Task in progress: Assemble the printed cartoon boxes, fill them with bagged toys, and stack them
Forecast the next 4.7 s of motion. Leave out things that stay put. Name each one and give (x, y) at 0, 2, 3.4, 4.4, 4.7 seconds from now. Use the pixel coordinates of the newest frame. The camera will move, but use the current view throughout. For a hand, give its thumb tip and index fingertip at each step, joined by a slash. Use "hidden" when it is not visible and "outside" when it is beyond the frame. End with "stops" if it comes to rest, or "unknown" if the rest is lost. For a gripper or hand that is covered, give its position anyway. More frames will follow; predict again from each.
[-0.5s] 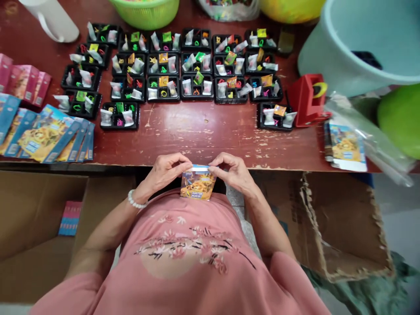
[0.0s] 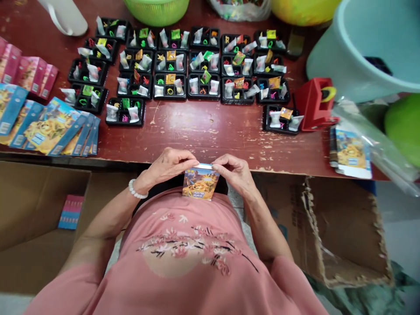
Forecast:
blue cartoon box: (200, 182) (203, 180) (201, 176) (193, 142) (196, 142)
black tray of toys: (281, 120) (281, 120) (281, 120) (253, 128) (249, 128)
left hand: (197, 162)/(195, 167) (201, 168)/(203, 167) (199, 168)/(203, 168) (192, 164)/(189, 122) (193, 159)/(192, 125)
right hand: (211, 166)/(214, 168) (307, 129)/(304, 134) (208, 171)/(216, 166) (240, 140)/(240, 134) (215, 138)/(205, 148)

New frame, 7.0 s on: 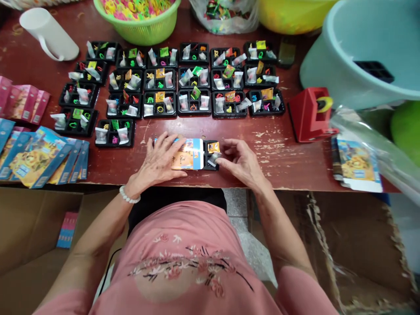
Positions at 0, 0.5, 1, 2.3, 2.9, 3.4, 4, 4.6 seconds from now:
blue cartoon box: (184, 154) (186, 162) (171, 192) (169, 203) stops
black tray of toys: (207, 155) (193, 169) (169, 191) hidden hidden hidden hidden hidden
left hand: (187, 174)/(185, 141) (191, 178)/(189, 146) (182, 206)/(186, 181) (164, 198)/(159, 186) (161, 197)/(156, 189) (159, 194)/(159, 190) (163, 191)/(162, 189) (164, 199)/(170, 187)
right hand: (216, 158)/(223, 143) (192, 167)/(199, 164) (179, 191)/(173, 177) (183, 192)/(178, 184) (181, 187)/(187, 186) (183, 186)/(180, 186) (175, 186)/(179, 185) (183, 193)/(181, 187)

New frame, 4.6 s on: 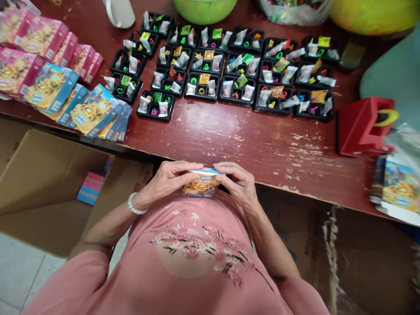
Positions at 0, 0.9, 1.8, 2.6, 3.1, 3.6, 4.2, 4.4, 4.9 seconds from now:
blue cartoon box: (200, 183) (200, 179) (202, 181) (204, 180) (201, 180) (201, 181) (199, 184) (203, 182) (233, 133)
left hand: (198, 176)/(203, 167) (196, 170)/(187, 162) (200, 173)/(194, 161) (201, 174)/(203, 159) (199, 171)/(200, 161) (198, 172)/(198, 166) (198, 181)/(197, 177) (200, 176)/(202, 173) (228, 136)/(236, 123)
right hand: (216, 175)/(214, 170) (215, 169)/(210, 162) (207, 164)/(207, 168) (202, 167)/(202, 165) (204, 164)/(207, 165) (217, 168)/(220, 168) (215, 185)/(212, 181) (215, 178)/(213, 173) (251, 133)/(248, 129)

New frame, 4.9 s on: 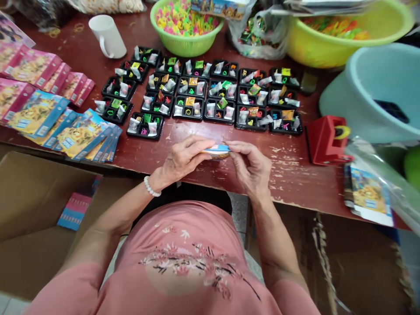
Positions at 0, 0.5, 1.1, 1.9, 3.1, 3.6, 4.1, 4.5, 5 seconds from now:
left hand: (211, 153)/(217, 141) (213, 145)/(220, 138) (212, 148)/(224, 139) (219, 141)/(224, 143) (208, 134)/(199, 133) (208, 128)/(200, 131) (206, 132)/(200, 135) (204, 137)/(198, 140) (205, 138)/(198, 140)
right hand: (231, 150)/(228, 147) (225, 149)/(225, 149) (225, 152)/(225, 145) (226, 139)/(228, 141) (228, 141)/(230, 135) (229, 136)/(227, 136) (232, 139)/(228, 137) (226, 149)/(228, 140) (230, 144)/(228, 144)

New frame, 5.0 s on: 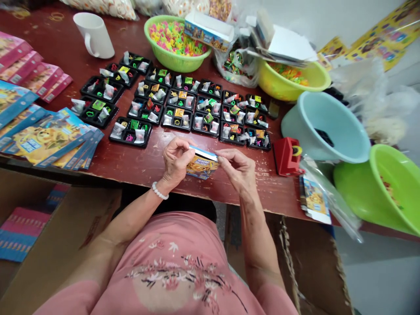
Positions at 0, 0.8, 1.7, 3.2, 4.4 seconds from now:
left hand: (195, 150)/(188, 151) (200, 164)/(194, 155) (201, 171)/(209, 164) (199, 166)/(206, 160) (201, 167)/(212, 161)
right hand: (218, 156)/(215, 156) (217, 164)/(214, 163) (211, 172)/(213, 169) (213, 172)/(212, 167) (208, 169)/(205, 160)

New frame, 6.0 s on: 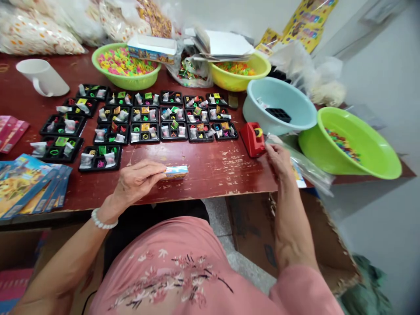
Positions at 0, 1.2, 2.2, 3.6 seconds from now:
left hand: (165, 173)/(168, 171) (165, 169)/(168, 167) (164, 168)/(184, 162) (166, 169)/(175, 163)
right hand: (266, 144)/(264, 147) (246, 154)/(244, 156) (193, 166)/(193, 159) (174, 167)/(181, 160)

